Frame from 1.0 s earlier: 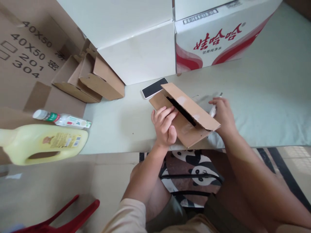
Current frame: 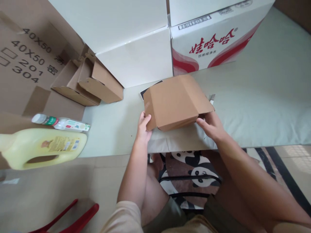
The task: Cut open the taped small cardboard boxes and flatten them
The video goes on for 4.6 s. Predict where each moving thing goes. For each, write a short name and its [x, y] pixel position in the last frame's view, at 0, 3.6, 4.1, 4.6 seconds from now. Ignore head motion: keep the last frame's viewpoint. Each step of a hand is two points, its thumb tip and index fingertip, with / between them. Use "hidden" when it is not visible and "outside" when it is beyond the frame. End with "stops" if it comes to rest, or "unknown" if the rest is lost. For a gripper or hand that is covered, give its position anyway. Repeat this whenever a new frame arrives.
small brown cardboard box: [177, 102] [187, 120] outside [273, 12]
left hand: [150, 114]/[149, 112] [148, 113]/[147, 116] [153, 112]/[154, 116] [156, 113]/[156, 116]
right hand: [195, 118]/[192, 109] [212, 121]/[210, 118] outside [240, 86]/[243, 87]

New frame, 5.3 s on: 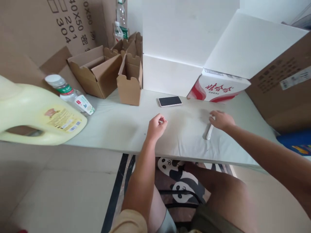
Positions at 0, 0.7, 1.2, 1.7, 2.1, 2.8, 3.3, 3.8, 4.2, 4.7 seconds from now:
white utility knife: [209, 131] [209, 131] [209, 131] [209, 131] [209, 131] [209, 131] [209, 131] [211, 128] [209, 127] [220, 122]
small brown cardboard box: [130, 80] [126, 81] [172, 124] [192, 132] [190, 135] [179, 122] [197, 124] [190, 129] [191, 129] [203, 134]
left hand: [166, 123]/[164, 123] [151, 116]/[150, 117] [136, 111]/[136, 106] [176, 117]/[175, 117] [183, 115]/[181, 110] [165, 108]/[165, 106] [188, 129]/[186, 140] [190, 119]/[193, 116] [188, 120]/[189, 117] [203, 129]/[204, 125]
right hand: [205, 115]/[204, 111] [124, 80]/[120, 80] [198, 123]/[195, 129] [212, 128]/[221, 120] [220, 138]/[213, 133] [216, 133]/[204, 130] [221, 135]/[216, 126] [209, 130]/[206, 126] [213, 131]/[209, 127] [231, 132]/[227, 125]

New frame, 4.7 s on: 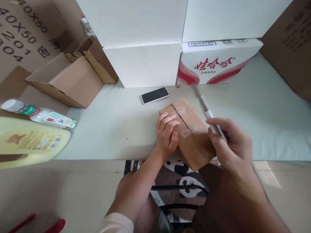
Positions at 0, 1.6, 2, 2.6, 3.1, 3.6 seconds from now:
white utility knife: [209, 115] [227, 154] [220, 156] [216, 154] [285, 155] [215, 116]
small brown cardboard box: [189, 133] [191, 130] [191, 127] [192, 126] [192, 130] [176, 125]
left hand: [176, 132]/[181, 125] [176, 132]/[180, 125] [176, 131]/[179, 125] [177, 132]/[180, 125] [174, 133]/[176, 125] [160, 125]/[158, 121]
right hand: [212, 134]/[205, 125] [236, 179]/[215, 165] [216, 196]/[206, 184] [198, 180]/[204, 179] outside [207, 123]/[204, 119]

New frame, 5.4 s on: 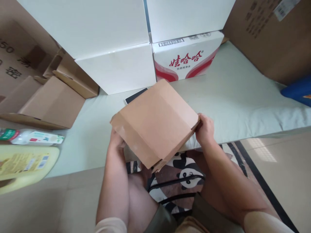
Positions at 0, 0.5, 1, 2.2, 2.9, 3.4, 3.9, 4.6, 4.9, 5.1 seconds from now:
small brown cardboard box: [155, 124] [170, 154] [155, 118] [297, 60] [225, 62] stops
small brown cardboard box: [44, 104] [44, 104] [44, 104] [44, 104] [44, 104] [44, 104] [45, 108] [133, 127] [159, 134] [165, 130]
right hand: [199, 114]/[198, 124] [184, 127]/[190, 126] [204, 107]/[188, 110] [289, 91]/[290, 103] [206, 118]/[204, 113] [126, 122]/[120, 123] [30, 128]/[15, 117] [133, 139]/[132, 142] [172, 134]/[184, 122] [167, 131]/[175, 114]

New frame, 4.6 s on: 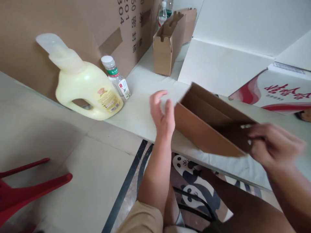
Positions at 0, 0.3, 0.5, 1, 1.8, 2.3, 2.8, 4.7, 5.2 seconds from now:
white utility knife: [249, 131] [249, 131] [249, 131] [249, 131] hidden hidden hidden [291, 163] [265, 155]
small brown cardboard box: [214, 122] [246, 145] [247, 144] [232, 142] [239, 144] [254, 134] [241, 133] [231, 149] [231, 148]
left hand: [172, 99]/[174, 98] [226, 115]/[231, 124] [237, 114]/[240, 125] [230, 114]/[235, 113] [215, 107]/[216, 110] [220, 121]/[221, 129] unknown
right hand: [247, 137]/[243, 139] [292, 157]/outside [267, 148]/[287, 137] [280, 158]/[263, 151] [300, 171]/[290, 144] [282, 157]/[310, 149] [278, 155]/[275, 136] [301, 167]/[295, 157] [275, 159]/[269, 149]

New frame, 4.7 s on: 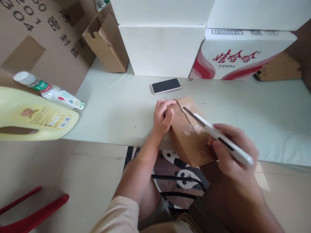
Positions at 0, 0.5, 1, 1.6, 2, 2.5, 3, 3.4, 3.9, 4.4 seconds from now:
white utility knife: [220, 137] [204, 134] [211, 133] [203, 130] [200, 129] [208, 134] [214, 142] [207, 149] [225, 155] [230, 159]
right hand: [216, 142]/[211, 133] [202, 138]/[196, 130] [206, 136]/[201, 129] [201, 135]/[195, 125] [197, 133]/[192, 123] [205, 135]/[199, 130] [212, 142]/[205, 138] [194, 142]/[190, 136] [212, 143]/[202, 141] [231, 152]/[209, 147]

